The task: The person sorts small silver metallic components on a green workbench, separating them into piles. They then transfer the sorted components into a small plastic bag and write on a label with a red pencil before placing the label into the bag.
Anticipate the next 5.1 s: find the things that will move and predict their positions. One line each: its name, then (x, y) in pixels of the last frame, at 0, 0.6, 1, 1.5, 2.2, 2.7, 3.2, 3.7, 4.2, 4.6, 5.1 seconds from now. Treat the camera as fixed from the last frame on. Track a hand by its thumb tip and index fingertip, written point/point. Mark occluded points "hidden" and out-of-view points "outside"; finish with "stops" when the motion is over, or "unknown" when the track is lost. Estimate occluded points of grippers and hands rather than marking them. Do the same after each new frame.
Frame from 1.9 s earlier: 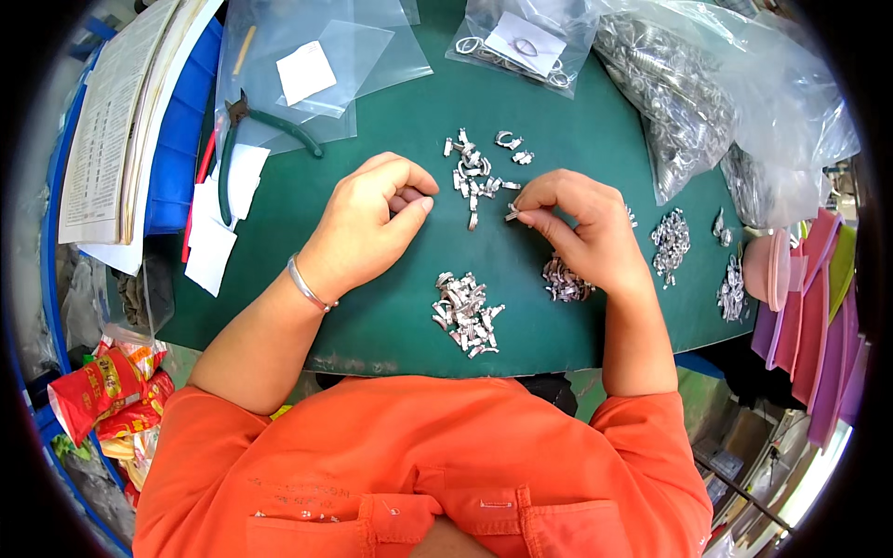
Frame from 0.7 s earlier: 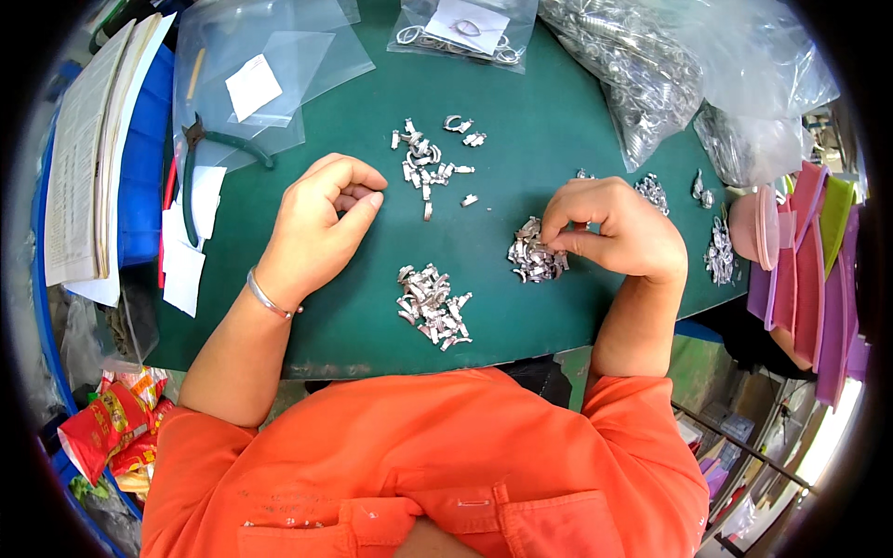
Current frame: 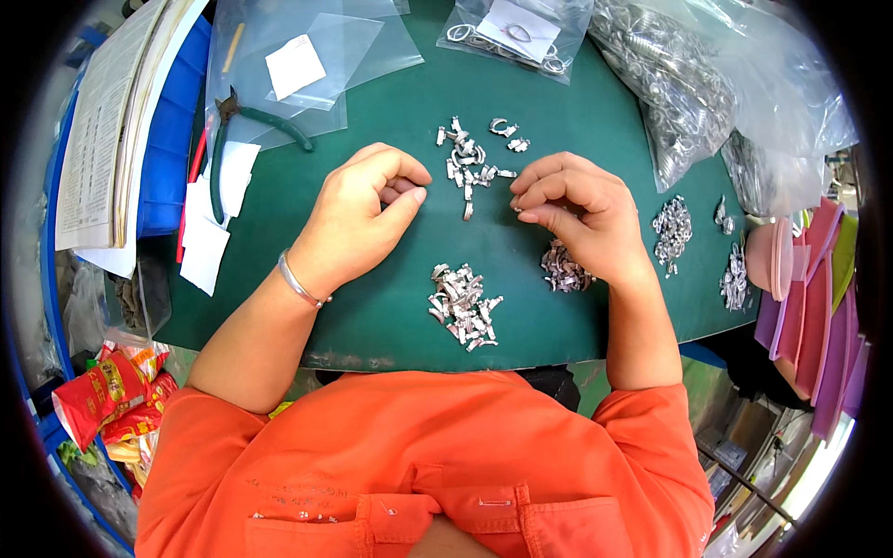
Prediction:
small silver metal clasp piece: (515, 204) (570, 262) hidden hidden hidden hidden hidden hidden hidden hidden hidden
small silver metal clasp piece: (507, 173) (507, 173) (503, 177) (499, 204) hidden hidden hidden hidden hidden hidden hidden
small silver metal clasp piece: (467, 211) (467, 211) (467, 211) (467, 211) (484, 218) (490, 220) (489, 228) (613, 192) hidden hidden hidden
small silver metal clasp piece: (518, 145) (518, 145) (518, 145) (518, 145) (518, 145) (518, 145) (518, 145) (518, 145) (518, 145) (518, 191) (526, 184)
right hand: (526, 209)/(529, 203) (578, 264)/(579, 253) (517, 183)/(520, 173) (517, 211)/(522, 205) (501, 221)/(502, 213) (515, 212)/(508, 202) (502, 227)/(501, 217) (633, 198)/(622, 191) (565, 167)/(548, 155) (523, 198)/(518, 184) (535, 182)/(527, 175)

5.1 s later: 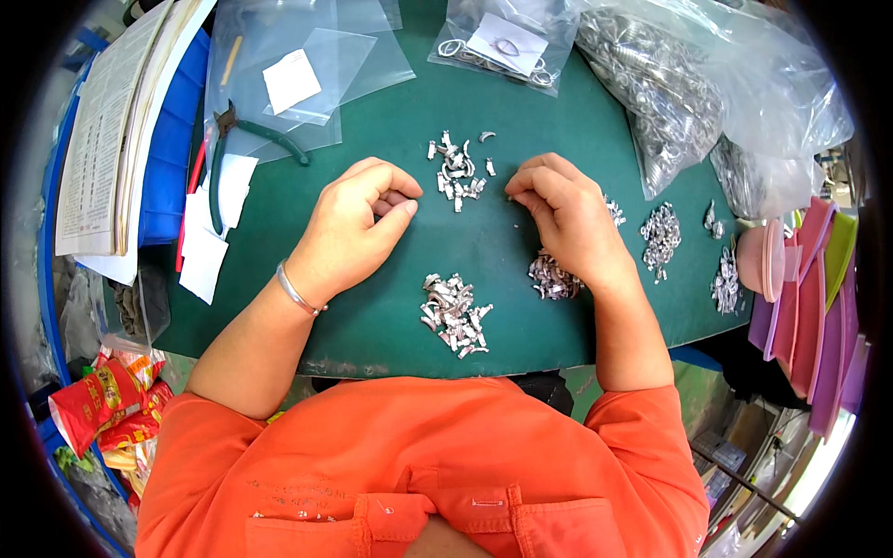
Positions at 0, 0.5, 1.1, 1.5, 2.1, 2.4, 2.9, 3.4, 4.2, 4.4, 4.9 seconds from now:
small silver metal clasp piece: (511, 197) (509, 204) (511, 205) (528, 201) (469, 279) hidden hidden hidden hidden hidden hidden
small silver metal clasp piece: hidden hidden hidden (509, 204) (509, 204) (509, 204) (501, 220) (564, 255) hidden hidden hidden
right hand: (523, 193)/(515, 187) (526, 210)/(530, 198) (527, 213)/(530, 207) (531, 205)/(541, 180) (490, 275)/(480, 265) (527, 208)/(526, 196) (512, 226)/(517, 217) (581, 258)/(574, 253) (527, 200)/(515, 190) (515, 212)/(510, 203) (536, 228)/(534, 219)

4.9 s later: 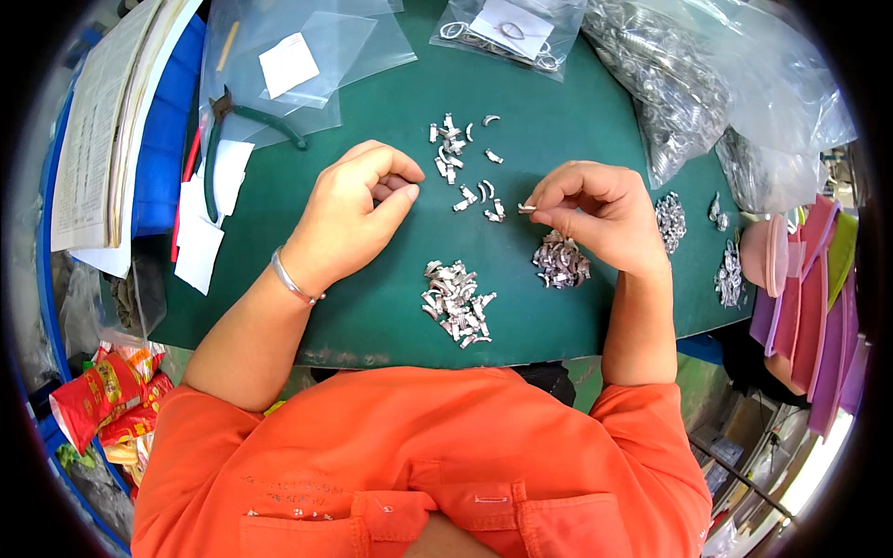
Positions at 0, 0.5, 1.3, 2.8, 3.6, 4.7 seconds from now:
small silver metal clasp piece: (526, 208) (566, 243) hidden hidden hidden hidden
small silver metal clasp piece: (498, 208) (498, 208) (524, 199) hidden hidden hidden
small silver metal clasp piece: (481, 193) (481, 193) (481, 193) (481, 193) (481, 193) (536, 201)
right hand: (541, 214)/(538, 204) (585, 240)/(578, 232) (523, 206)/(525, 193) (565, 185)/(569, 176) (598, 175)/(587, 161) (549, 199)/(551, 197)

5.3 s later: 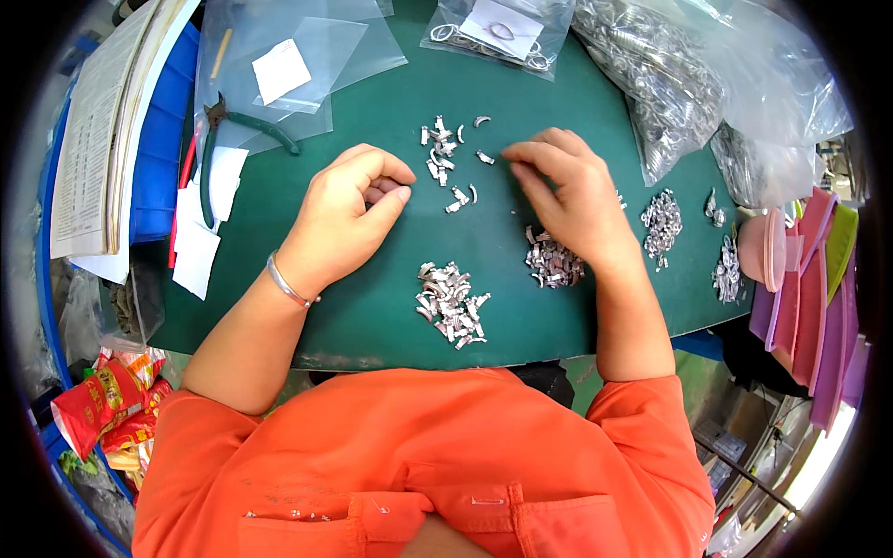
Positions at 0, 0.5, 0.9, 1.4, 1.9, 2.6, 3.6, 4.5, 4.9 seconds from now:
small silver metal clasp piece: (474, 194) (474, 194) (474, 194) (475, 196) (483, 221) hidden hidden hidden hidden
small silver metal clasp piece: (486, 158) (504, 172) (543, 229) hidden hidden hidden hidden hidden hidden
small silver metal clasp piece: (453, 206) (453, 206) (453, 206) (453, 206) (453, 206) (453, 206) (543, 237) hidden hidden
small silver metal clasp piece: (460, 195) (460, 195) (460, 195) (460, 195) (460, 195) (460, 195) (460, 195) (545, 237) hidden
right hand: (519, 170)/(515, 158) (519, 178)/(518, 176) (565, 230)/(552, 223) (495, 203)/(486, 192) (486, 226)/(497, 200) (474, 247)/(466, 236) (557, 238)/(553, 231) (571, 226)/(564, 225) (484, 193)/(432, 179)

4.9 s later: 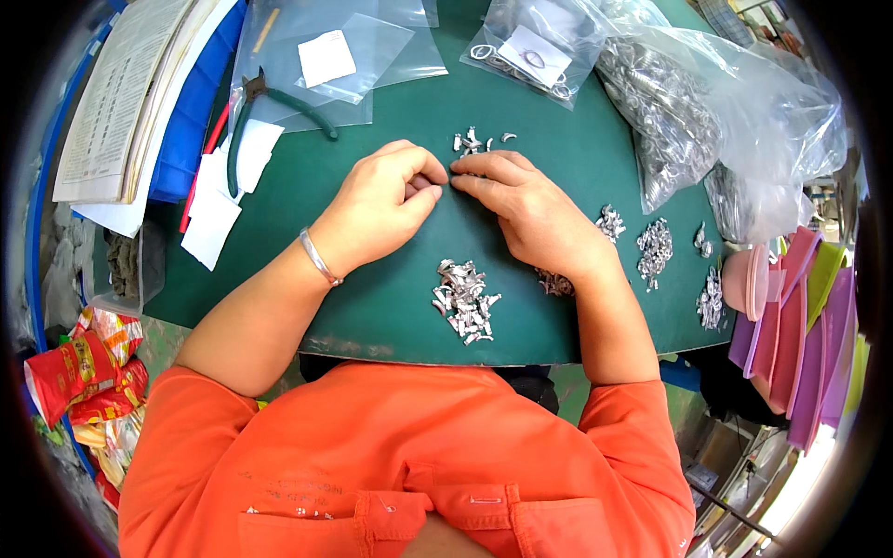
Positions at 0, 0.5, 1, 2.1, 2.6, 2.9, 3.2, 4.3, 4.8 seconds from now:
small silver metal clasp piece: hidden (506, 203) (525, 201) hidden hidden hidden hidden hidden hidden
small silver metal clasp piece: hidden hidden hidden (498, 203) (510, 210) (494, 227) (456, 247) stops
right hand: (502, 202)/(459, 183) (519, 207)/(520, 196) (530, 201)/(531, 180) (510, 210)/(507, 201) (532, 216)/(529, 208) (516, 233)/(512, 229) (525, 209)/(519, 200) (516, 204)/(516, 187) (517, 203)/(518, 197)

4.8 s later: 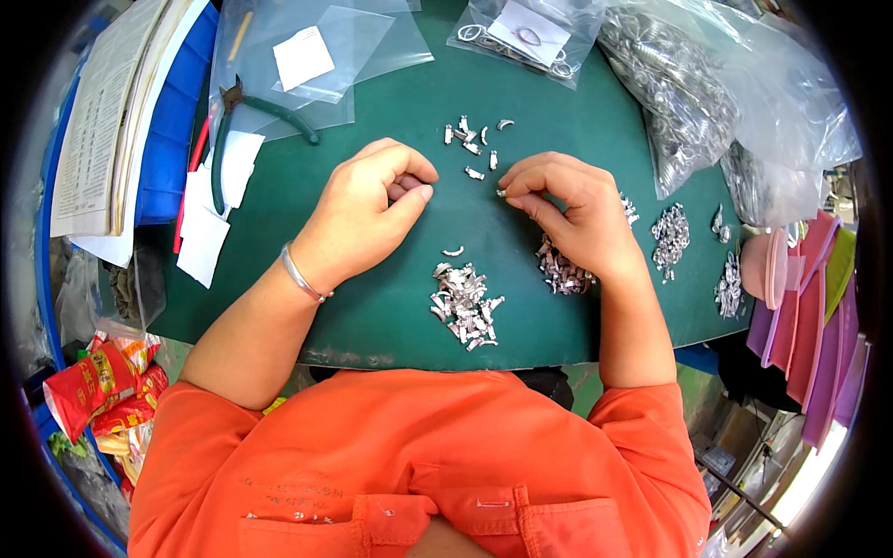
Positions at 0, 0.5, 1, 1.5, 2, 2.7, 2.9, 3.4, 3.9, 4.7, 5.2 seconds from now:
small silver metal clasp piece: (502, 193) (559, 229) hidden hidden hidden hidden hidden hidden hidden hidden hidden
small silver metal clasp piece: (493, 160) (493, 160) (496, 170) (515, 180) (459, 259) hidden hidden hidden hidden hidden hidden
small silver metal clasp piece: (474, 173) (474, 173) (474, 173) (474, 173) (474, 173) (558, 227) hidden hidden hidden hidden hidden
small silver metal clasp piece: hidden hidden hidden hidden hidden hidden hidden (509, 188) (513, 196) (538, 249) hidden
right hand: (518, 197)/(519, 191) (584, 226)/(577, 224) (517, 184)/(500, 166) (521, 184)/(520, 169) (477, 244)/(477, 231) (574, 228)/(572, 221) (579, 219)/(565, 208) (546, 167)/(527, 153) (523, 201)/(525, 191) (551, 245)/(544, 241) (511, 204)/(506, 195)

